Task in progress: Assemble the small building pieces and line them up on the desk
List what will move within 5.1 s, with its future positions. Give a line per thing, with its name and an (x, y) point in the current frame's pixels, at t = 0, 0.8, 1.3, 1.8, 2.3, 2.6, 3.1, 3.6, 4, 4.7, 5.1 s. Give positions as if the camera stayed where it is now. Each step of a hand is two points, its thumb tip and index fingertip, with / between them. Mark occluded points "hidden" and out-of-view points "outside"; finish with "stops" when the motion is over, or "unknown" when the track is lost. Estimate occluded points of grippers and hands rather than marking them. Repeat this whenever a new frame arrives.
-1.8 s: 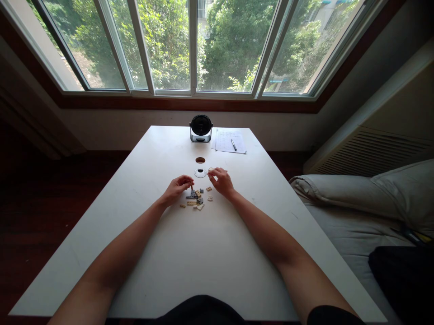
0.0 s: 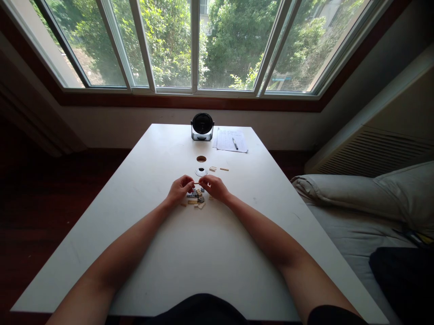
long thin tan building plate: (196, 183) (196, 184) (196, 183) (197, 184) (224, 170) stops
left hand: (195, 183)/(194, 183) (195, 184)/(194, 185) (195, 184)/(194, 184) (196, 185)/(194, 184) (194, 185)/(195, 186) (194, 185)/(195, 186) (195, 185)/(195, 186) (194, 189)/(198, 188) (198, 194)/(200, 191) (197, 194)/(196, 193) (197, 193)/(195, 193)
right hand: (200, 184)/(200, 184) (201, 184)/(200, 185) (201, 184)/(200, 185) (201, 184)/(200, 184) (227, 171)/(225, 171) (227, 172)/(225, 172) (228, 171)/(226, 171) (221, 173)/(219, 174) (211, 178)/(210, 179) (211, 187)/(208, 187) (208, 186)/(208, 186)

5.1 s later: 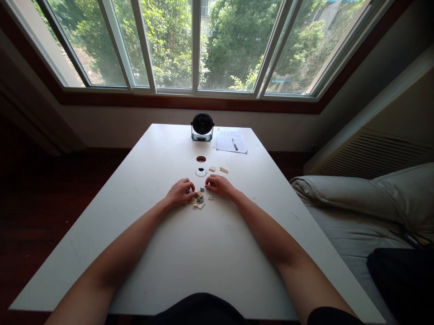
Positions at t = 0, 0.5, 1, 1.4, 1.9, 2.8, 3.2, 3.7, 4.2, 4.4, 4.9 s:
long thin tan building plate: (191, 202) (191, 202) (191, 202) (191, 202) hidden hidden hidden (196, 185) stops
left hand: (196, 193)/(194, 193) (197, 194)/(194, 193) (191, 190)/(192, 191) (194, 198)/(195, 192) (195, 196)/(194, 193) (193, 191)/(193, 191) (195, 188)/(194, 191) (195, 184)/(194, 186) (192, 180)/(192, 186) (193, 181)/(195, 182) (194, 182)/(192, 181)
right hand: (207, 186)/(207, 186) (206, 188)/(208, 186) (207, 186)/(209, 185) (206, 189)/(208, 188) (202, 194)/(205, 191) (203, 190)/(204, 190) (202, 191)/(202, 192) (199, 187)/(199, 188) (201, 182)/(201, 183) stops

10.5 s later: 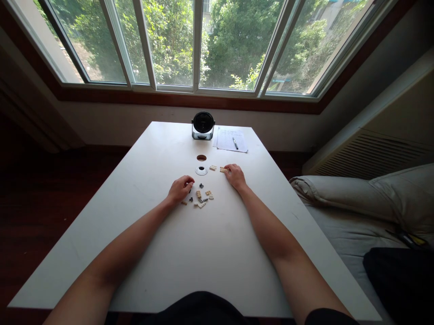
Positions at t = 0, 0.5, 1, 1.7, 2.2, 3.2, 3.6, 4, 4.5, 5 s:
short tan building plate: (198, 193) (198, 193) (198, 193) (198, 193) (201, 191) (203, 185) (201, 180) stops
left hand: (193, 184)/(195, 184) (193, 179)/(198, 182) (188, 174)/(197, 177) (193, 174)/(200, 178) (195, 175)/(201, 178) (203, 181)/(202, 183) (201, 181)/(199, 178) (200, 180)/(198, 177) (202, 179)/(201, 175) (202, 181)/(202, 177)
right hand: (226, 171)/(225, 169) (226, 170)/(223, 169) (209, 184)/(206, 183) (206, 193)/(198, 191) (204, 195)/(201, 193) (206, 187)/(206, 186) (209, 180)/(209, 179) (210, 178)/(208, 178) (207, 172)/(207, 176) (205, 179)/(206, 178)

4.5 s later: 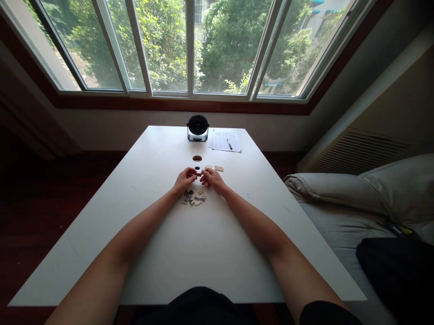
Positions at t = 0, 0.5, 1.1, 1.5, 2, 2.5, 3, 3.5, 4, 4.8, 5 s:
short tan building plate: (199, 174) (199, 176) (199, 177) (198, 176) (198, 176) (198, 175) (198, 176) (198, 176) (198, 178) (230, 169) (231, 168)
right hand: (203, 171)/(203, 175) (201, 177)/(202, 176) (201, 178)/(202, 176) (201, 179)/(201, 175) (201, 177)/(201, 176) (200, 179)/(201, 176) (200, 179)/(201, 176) (201, 178)/(201, 176) (201, 177)/(202, 177) (234, 169)/(232, 167) (234, 168)/(232, 166)

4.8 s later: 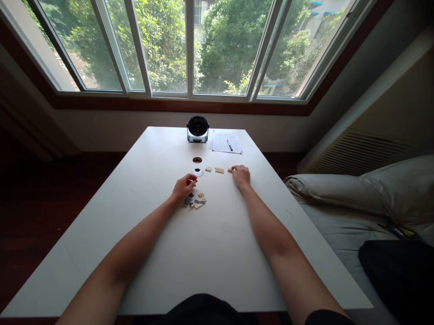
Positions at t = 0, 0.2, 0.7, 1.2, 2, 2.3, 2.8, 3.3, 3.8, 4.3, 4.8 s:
short tan building plate: (201, 195) (201, 195) (201, 195) (201, 193) (199, 184) stops
right hand: (233, 171)/(232, 169) (234, 170)/(232, 167) (205, 192)/(204, 190) (201, 192)/(199, 191) (202, 186)/(202, 186) (202, 184)/(201, 186) (200, 184)/(201, 183) stops

